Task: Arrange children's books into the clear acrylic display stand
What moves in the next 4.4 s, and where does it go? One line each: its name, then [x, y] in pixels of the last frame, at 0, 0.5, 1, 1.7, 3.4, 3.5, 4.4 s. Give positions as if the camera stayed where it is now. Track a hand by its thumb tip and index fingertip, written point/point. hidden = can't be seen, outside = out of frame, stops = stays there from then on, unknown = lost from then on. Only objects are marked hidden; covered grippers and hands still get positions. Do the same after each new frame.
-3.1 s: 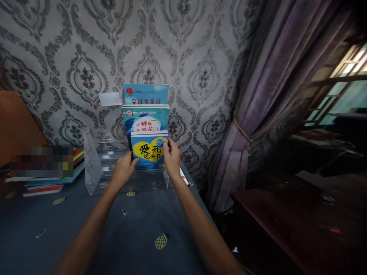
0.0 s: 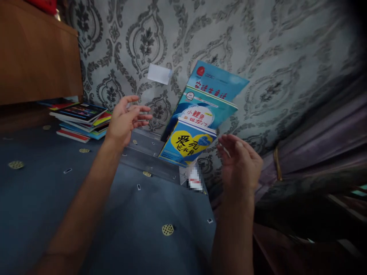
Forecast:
blue children's book with Earth cover and black back: [81, 112] [81, 112] [82, 110] [76, 119] [168, 229] [170, 230] [166, 227]
left hand: [141, 108]/[138, 98] [113, 104]/[108, 96] [96, 122]/[89, 112] [86, 129]/[88, 129] [143, 213]/[142, 213] unknown
right hand: [234, 141]/[228, 137] [212, 139]/[207, 137] [233, 138]/[228, 135] [248, 141]/[244, 137] [146, 199]/[144, 187] [143, 213]/[146, 189] [177, 216]/[176, 200]

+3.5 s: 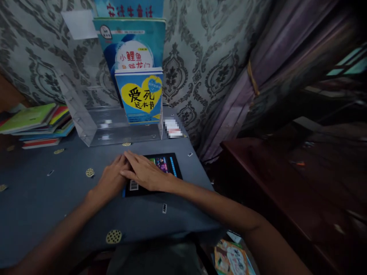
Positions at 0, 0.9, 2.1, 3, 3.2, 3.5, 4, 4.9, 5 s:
blue children's book with Earth cover and black back: [153, 174] [154, 175] [152, 174] [154, 174] [153, 174] [154, 175] [155, 174] [152, 208] [151, 195]
right hand: [119, 172]/[121, 155] [160, 163]/[159, 153] [129, 188]/[123, 185] [167, 161]/[163, 156] [178, 166]/[174, 158] [177, 180]/[174, 160] [172, 158]/[168, 153] [187, 191]/[170, 193] [191, 180]/[168, 183]

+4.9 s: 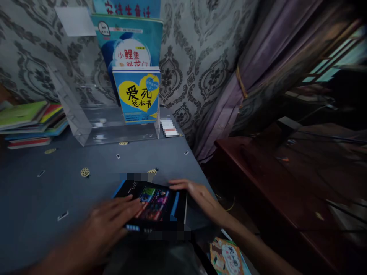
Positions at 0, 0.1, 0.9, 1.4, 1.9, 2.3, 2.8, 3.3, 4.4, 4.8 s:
blue children's book with Earth cover and black back: [151, 204] [151, 190] [141, 173] [141, 173] [142, 174] [142, 173] [140, 172] [124, 167] stops
left hand: [128, 225]/[144, 205] [123, 206]/[137, 191] [117, 159]/[119, 158] [121, 162]/[127, 157] [124, 161]/[127, 158] [139, 159]/[142, 160] [160, 197]/[166, 196] [140, 177]/[136, 176] [150, 163]/[142, 167] [151, 163]/[143, 167]
right hand: [186, 185]/[169, 189] [190, 174]/[167, 178] [154, 159]/[154, 150] [124, 165]/[119, 152] [146, 155]/[142, 145] [156, 148]/[149, 144] [154, 152]/[148, 146] [153, 149]/[148, 150] [156, 146]/[156, 155] [157, 145]/[155, 152]

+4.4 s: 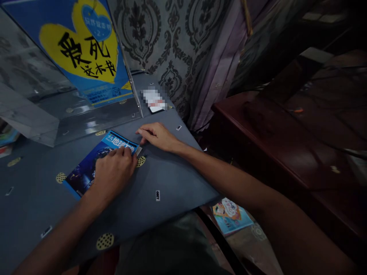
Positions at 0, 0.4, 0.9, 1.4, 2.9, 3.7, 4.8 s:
blue children's book with Earth cover and black back: [103, 164] [103, 165] [102, 165] [101, 167] [99, 168] [98, 169] [99, 173]
left hand: [133, 154]/[127, 158] [134, 153]/[128, 158] [135, 155]/[129, 157] [119, 167]/[116, 160] [111, 198]/[115, 182] [107, 199]/[114, 184] unknown
right hand: [137, 130]/[139, 141] [137, 129]/[137, 137] [134, 139]/[133, 145] [132, 147]/[130, 147] [126, 148]/[120, 139] [113, 191]/[112, 174] [119, 211]/[111, 170]

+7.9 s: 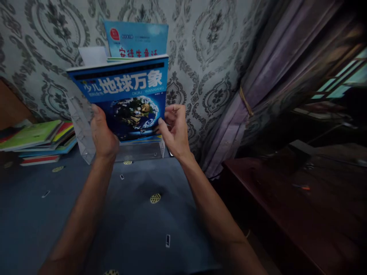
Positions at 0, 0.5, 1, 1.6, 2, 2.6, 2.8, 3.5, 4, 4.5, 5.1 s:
blue children's book with Earth cover and black back: [127, 103] [137, 119] [143, 127] [147, 139] stops
right hand: [157, 118]/[163, 112] [159, 131]/[159, 127] [162, 137]/[157, 129] [163, 139]/[162, 136] [163, 139]/[161, 132] [163, 135]/[160, 130] [163, 134]/[161, 130] [163, 130]/[161, 130] [163, 127]/[162, 130] [164, 126]/[162, 128] [166, 124]/[163, 128]

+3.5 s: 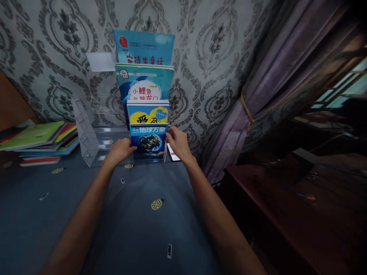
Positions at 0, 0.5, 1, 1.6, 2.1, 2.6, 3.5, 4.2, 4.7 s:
right hand: [166, 133]/[164, 134] [166, 131]/[165, 134] [167, 130]/[165, 132] [169, 128]/[166, 132] [168, 125]/[168, 137] [165, 127]/[168, 138] [165, 126]/[167, 138] [166, 127]/[166, 134] [173, 122]/[175, 135]

